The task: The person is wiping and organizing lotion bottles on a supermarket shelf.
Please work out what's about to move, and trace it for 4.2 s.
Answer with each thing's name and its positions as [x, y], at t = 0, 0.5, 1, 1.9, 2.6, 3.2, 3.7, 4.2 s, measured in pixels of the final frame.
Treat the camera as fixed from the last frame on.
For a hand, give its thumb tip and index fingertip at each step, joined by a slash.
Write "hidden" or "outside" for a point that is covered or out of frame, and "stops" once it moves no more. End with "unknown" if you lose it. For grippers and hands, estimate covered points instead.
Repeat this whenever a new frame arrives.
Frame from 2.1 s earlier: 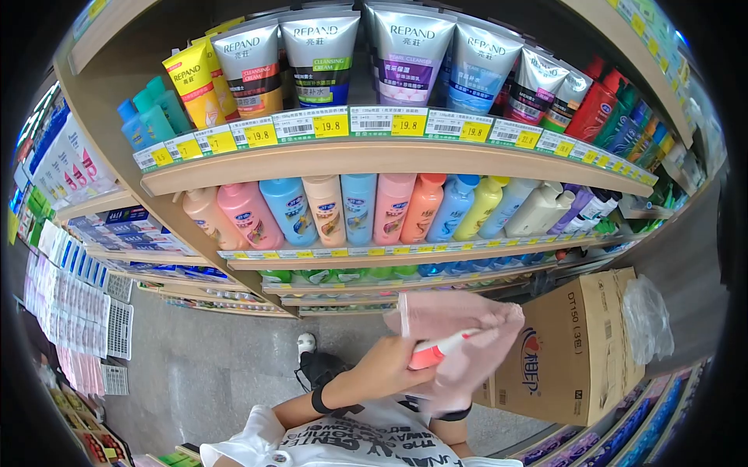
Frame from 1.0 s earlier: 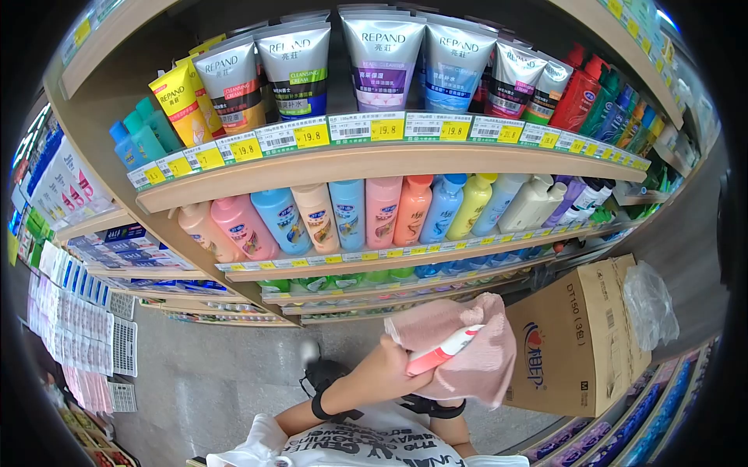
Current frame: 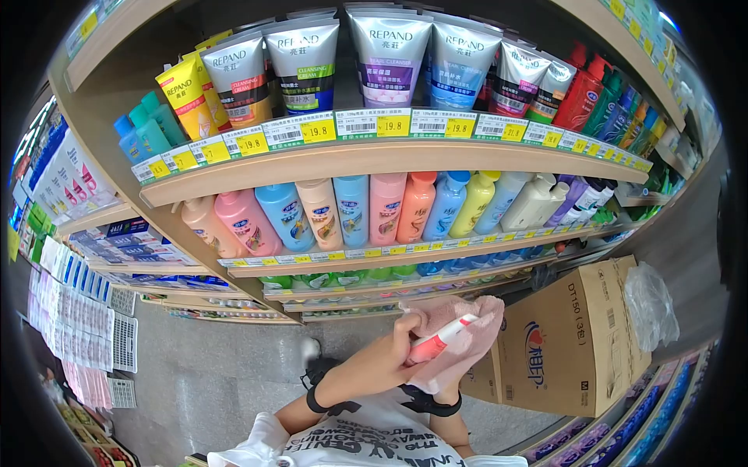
white and coral lotion tube with red cap: [442, 339] [403, 355] [411, 355] [406, 365] [407, 376] [392, 369] [384, 367] [397, 375]
pink cleaning cloth: [456, 341] [423, 363] [434, 359] [412, 371] [404, 384] [414, 377] [413, 367] [438, 366]
left hand: [429, 361]/[420, 323] [397, 340]/[411, 327] [409, 356]/[425, 346] [408, 370]/[382, 378] [409, 377]/[371, 379] [412, 374]/[395, 365] [412, 372]/[412, 352] [423, 382]/[426, 361]
right hand: [463, 319]/[471, 307] [390, 346]/[412, 324] [406, 338]/[425, 321] [379, 367]/[383, 344] [368, 376]/[369, 338] [387, 373]/[392, 344] [390, 362]/[396, 320] [428, 348]/[411, 324]

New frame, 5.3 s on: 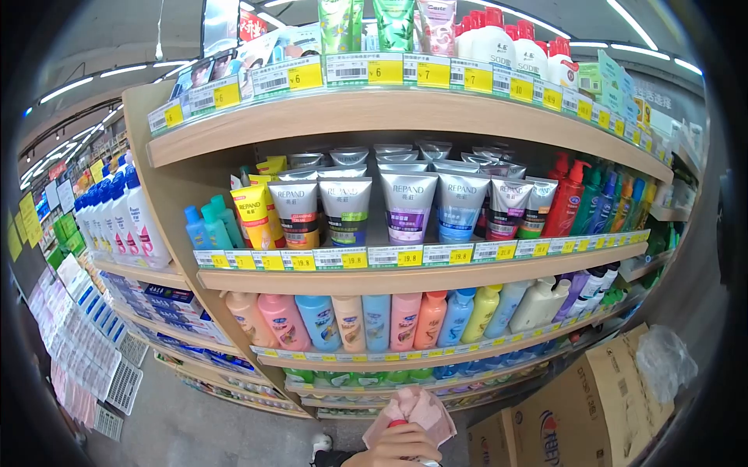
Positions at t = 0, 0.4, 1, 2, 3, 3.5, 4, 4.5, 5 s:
white and coral lotion tube with red cap: [401, 430] [399, 441] [410, 448] [418, 434] [416, 446] [344, 438] [338, 446] [278, 420] [247, 383]
pink cleaning cloth: [413, 414] [411, 416] [404, 412] [428, 427] [467, 454] outside [349, 449] [383, 421] [274, 363]
left hand: outside outside outside/[451, 460] [421, 439]/[398, 412] [411, 456]/[392, 412] [336, 400]/[341, 392] [327, 415]/[321, 409] [281, 392]/[281, 382] [260, 357]/[264, 348]
right hand: [393, 405]/[406, 386] [392, 398]/[399, 378] [401, 417]/[410, 395] [423, 427]/[440, 408] [411, 435]/[428, 410] [374, 442]/[384, 419] [346, 454]/[341, 438] [363, 414]/[375, 395] [277, 385]/[274, 356]

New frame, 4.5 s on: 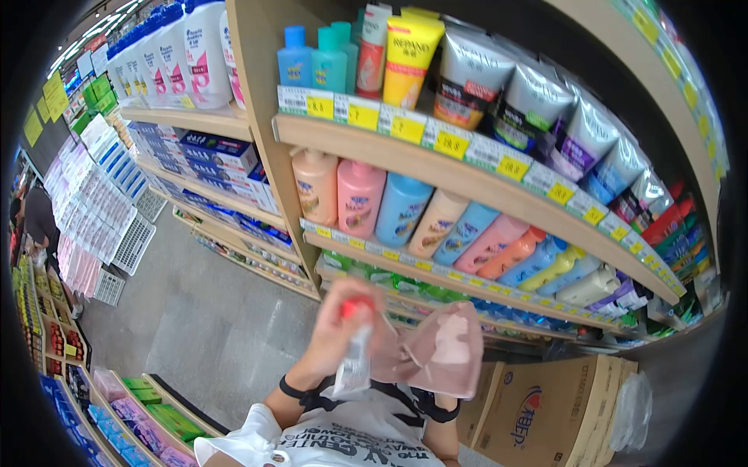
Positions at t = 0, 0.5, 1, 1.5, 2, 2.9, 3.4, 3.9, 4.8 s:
white and coral lotion tube with red cap: [355, 348] [312, 286] [320, 256] [368, 199] [370, 74] [355, 44] [364, 56] [367, 54] [375, 49]
pink cleaning cloth: [435, 350] [354, 260] [294, 199] [266, 167] [256, 94] [304, 92] [317, 88] [325, 80] [277, 77]
left hand: [369, 311]/[371, 294] [332, 246]/[342, 236] [317, 195]/[323, 193] [304, 204]/[296, 180] [334, 108]/[331, 64] [332, 82]/[331, 43] [338, 73]/[347, 35] [345, 60]/[355, 22] [362, 57]/[372, 19]
right hand: [419, 336]/[435, 317] [349, 290]/[359, 252] [306, 270]/[307, 246] [364, 194]/[432, 175] [324, 42]/[351, 3] [376, 17]/[366, 5] [377, 19]/[372, 8] [393, 20]/[377, 9] [426, 19]/[423, 1]

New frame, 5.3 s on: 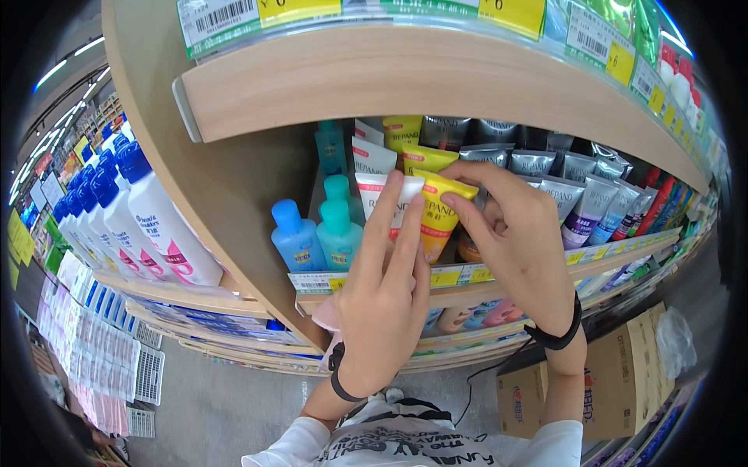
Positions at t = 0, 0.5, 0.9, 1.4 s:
pink cleaning cloth: [328, 318] [331, 320] [337, 332] [336, 372]
yellow Repand lotion tube: [438, 214] [458, 231] [507, 294] [458, 364]
left hand: [411, 245]/[417, 194] [414, 244]/[427, 193] [450, 298]/[466, 244] [434, 374]/[433, 340]
right hand: [462, 197]/[460, 176] [495, 217]/[494, 202] [546, 311]/[562, 289] [457, 389]/[495, 364]

